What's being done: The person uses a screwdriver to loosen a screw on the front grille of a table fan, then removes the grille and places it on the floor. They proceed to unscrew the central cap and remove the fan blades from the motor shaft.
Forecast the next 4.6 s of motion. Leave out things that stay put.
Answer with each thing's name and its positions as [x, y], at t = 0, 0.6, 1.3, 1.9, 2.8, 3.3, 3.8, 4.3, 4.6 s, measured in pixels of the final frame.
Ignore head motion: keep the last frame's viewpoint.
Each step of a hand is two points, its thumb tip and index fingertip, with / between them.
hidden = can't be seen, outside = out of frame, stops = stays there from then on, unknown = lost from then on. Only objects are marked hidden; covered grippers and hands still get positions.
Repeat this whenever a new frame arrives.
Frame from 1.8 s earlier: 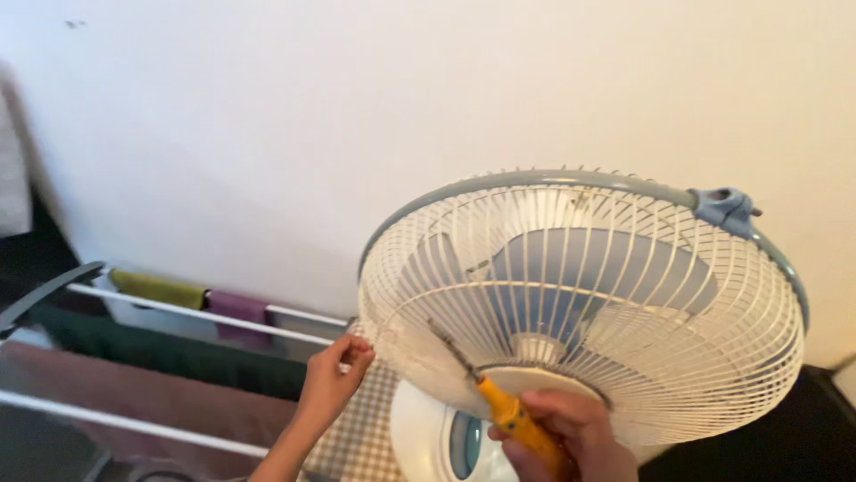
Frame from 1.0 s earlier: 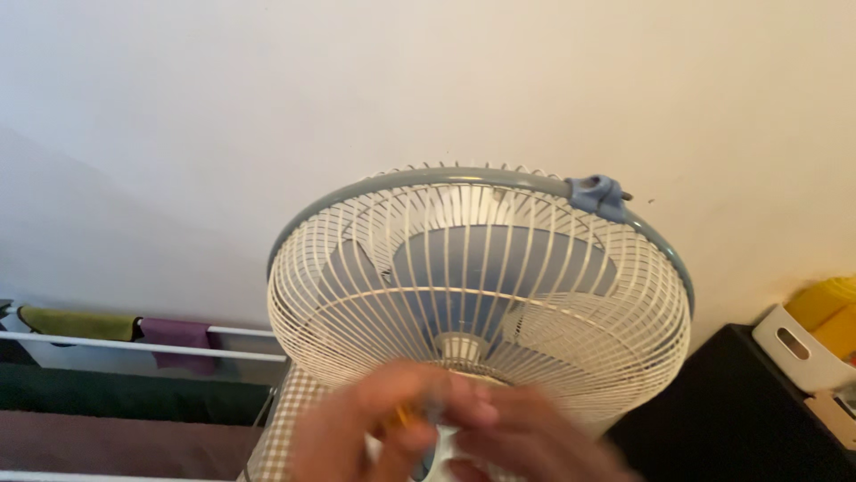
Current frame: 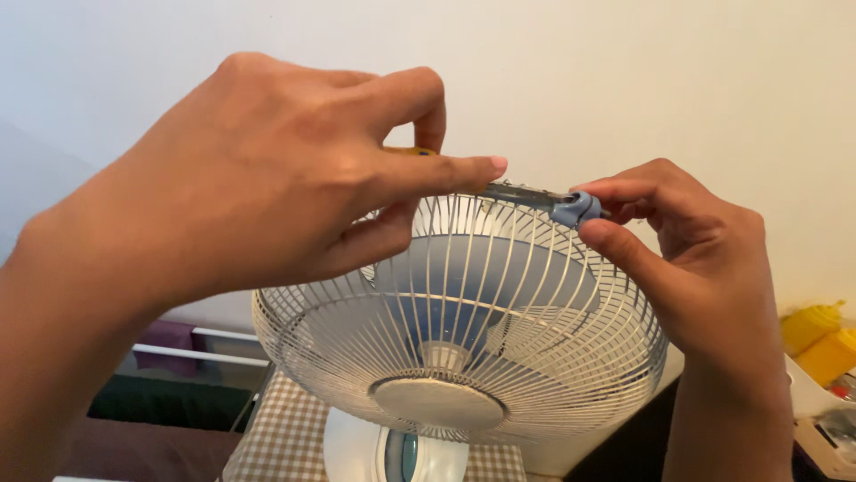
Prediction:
yellow-handled screwdriver: [417, 154] [430, 140] [400, 159] [265, 312] [236, 328] [253, 344] [302, 328] [327, 177] [424, 165]
metal screwdriver shaft: [524, 194] [539, 185] [527, 62] [447, 208] [367, 281] [390, 314] [453, 314] [475, 144] [533, 202]
left hand: [420, 196]/[485, 175] [436, 169]/[439, 133] [364, 170]/[415, 168] [235, 309]/[311, 281] [202, 334]/[288, 294] [252, 362]/[301, 302] [300, 362]/[336, 290] [320, 203]/[325, 153] [412, 191]/[415, 147]
right hand: [582, 230]/[585, 194] [600, 220]/[600, 187] [606, 296]/[676, 213] [440, 225]/[414, 178] [382, 281]/[330, 241] [435, 303]/[419, 275] [360, 347]/[374, 242] [721, 185]/[697, 131] [613, 263]/[625, 204]

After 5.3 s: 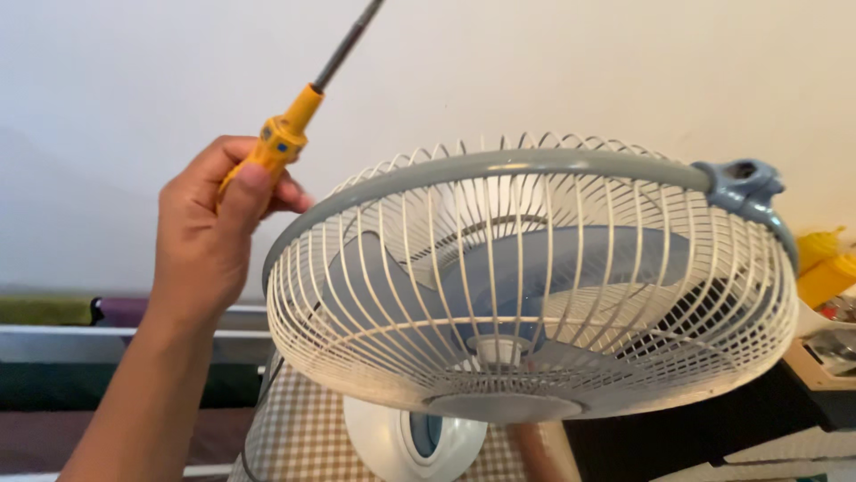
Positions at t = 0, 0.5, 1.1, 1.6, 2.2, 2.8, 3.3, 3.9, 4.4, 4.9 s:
yellow-handled screwdriver: [281, 138] [243, 217] [351, 211] [582, 130] [614, 103] [610, 111] [521, 101] [498, 93] [515, 84] [604, 97]
metal screwdriver shaft: [348, 43] [312, 93] [551, 145] [727, 122] [744, 110] [734, 110] [675, 104] [638, 103] [665, 101] [699, 96]
white and blue table fan: [515, 297] [493, 292] [499, 281] stops
left hand: [258, 161]/[285, 157] [237, 252]/[233, 227] [331, 249]/[300, 176] [552, 180]/[553, 116] [581, 167]/[548, 101] [574, 149]/[521, 106] [509, 144]/[460, 69] [445, 115]/[383, 131] [488, 137]/[461, 49] [541, 144]/[503, 81]
right hand: [617, 335]/[614, 313] [435, 362]/[446, 332] [616, 420]/[602, 375] [694, 133]/[697, 98] [709, 120]/[707, 95] [694, 117]/[688, 88] [710, 111]/[694, 66] [680, 124]/[669, 90] [668, 120]/[660, 94] [674, 120]/[665, 84]

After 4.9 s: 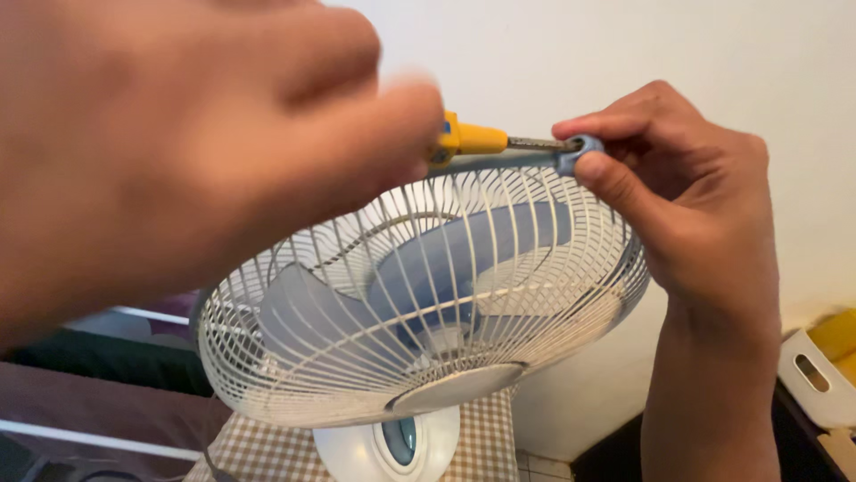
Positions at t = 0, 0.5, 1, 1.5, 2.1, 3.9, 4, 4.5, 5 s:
yellow-handled screwdriver: [457, 138] [404, 123] [378, 118] [641, 120] [624, 398] [475, 41] [481, 87] [373, 115] [412, 146]
metal screwdriver shaft: [539, 143] [539, 150] [520, 135] [596, 216] [668, 293] [570, 123] [580, 124] [550, 135] [557, 155]
white and blue table fan: [428, 297] [428, 297] [428, 297] [428, 297] [416, 300] [436, 324] [436, 324] [446, 302] [468, 306]
left hand: [401, 173]/[367, 118] [375, 156]/[344, 151] [354, 136]/[312, 110] [412, 61]/[411, 63] [212, 244]/[306, 240] unknown
right hand: [577, 163]/[572, 131] [586, 173]/[577, 139] [580, 161]/[572, 123] [632, 122]/[689, 56] [631, 327]/[648, 313] [521, 96]/[510, 83] [504, 117]/[490, 94] [597, 152]/[578, 134] [588, 151]/[577, 140]

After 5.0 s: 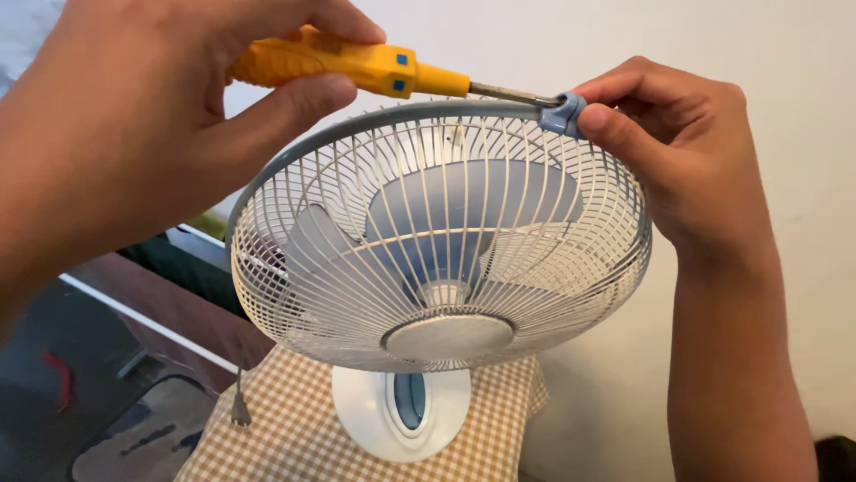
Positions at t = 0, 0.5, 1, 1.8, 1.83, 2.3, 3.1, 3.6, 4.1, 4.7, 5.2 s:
yellow-handled screwdriver: [374, 67] [395, 77] [392, 81] [384, 84] [382, 86] [373, 82] [371, 83] [384, 87] [386, 63] [387, 81] [387, 86]
white and blue table fan: [439, 252] [458, 251] [457, 242] stops
left hand: [345, 89]/[350, 33] [368, 100]/[367, 65] [364, 85]/[334, 97] [359, 111]/[363, 68] [360, 110]/[361, 70] [358, 127]/[357, 58] [361, 120]/[361, 59] [354, 80]/[356, 75] [374, 88]/[370, 46] [380, 125]/[406, 46] [377, 72]/[371, 66]
right hand: [578, 115]/[571, 105] [587, 109]/[583, 105] [577, 125]/[581, 97] [570, 127]/[572, 104] [569, 126]/[571, 103] [561, 127]/[560, 101] [565, 126]/[563, 95] [559, 123]/[555, 96] [566, 124]/[562, 97] stops

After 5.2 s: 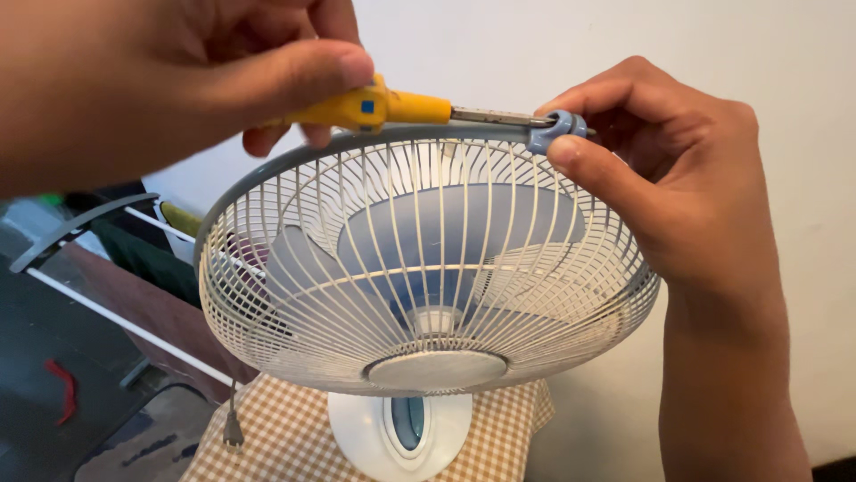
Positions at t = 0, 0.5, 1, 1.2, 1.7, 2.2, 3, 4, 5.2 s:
yellow-handled screwdriver: [358, 104] [358, 83] [338, 97] [370, 90] [356, 74] [372, 103] [358, 88] [388, 91] [369, 82]
metal screwdriver shaft: [500, 118] [504, 113] [500, 117] [503, 115] [503, 110] [504, 117] [508, 113] [511, 117] [517, 118]
left hand: [344, 91]/[342, 83] [329, 94]/[335, 51] [335, 139]/[351, 67] [341, 102]/[352, 63] [352, 99]/[354, 72] [345, 103]/[327, 94] [356, 144]/[340, 58] [355, 119]/[337, 50] [342, 124]/[340, 61]
right hand: [558, 148]/[554, 119] [557, 148]/[551, 116] [554, 148]/[548, 117] [554, 146]/[550, 116] [554, 145]/[552, 113] [555, 148]/[553, 114] [558, 147]/[554, 114] [560, 148]/[559, 112] [579, 168]/[581, 126]

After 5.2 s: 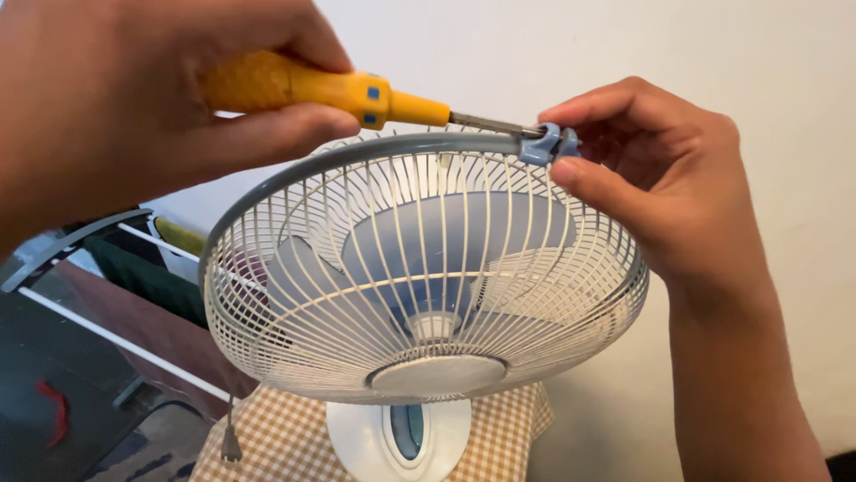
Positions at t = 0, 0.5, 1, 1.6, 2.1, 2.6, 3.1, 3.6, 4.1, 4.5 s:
yellow-handled screwdriver: [350, 98] [339, 111] [366, 119] [362, 120] [386, 122] [341, 113] [313, 122] [301, 117] [328, 101] [386, 87]
metal screwdriver shaft: [495, 126] [490, 126] [484, 128] [483, 126] [487, 129] [479, 119] [464, 101] [442, 104] [421, 107] [476, 104]
left hand: [326, 138]/[322, 78] [337, 157]/[329, 92] [344, 125]/[332, 81] [343, 116]/[326, 107] [351, 140]/[330, 146] [353, 176]/[336, 105] [334, 180]/[313, 122] [321, 160]/[293, 115] [303, 118]/[283, 107] [374, 122]/[334, 92]
right hand: [557, 171]/[557, 131] [543, 161]/[548, 123] [539, 159]/[545, 124] [539, 156]/[547, 120] [544, 162]/[551, 122] [543, 145]/[545, 104] [548, 145]/[555, 103] [577, 135]/[583, 123] [553, 153]/[552, 124] [564, 148]/[567, 116]

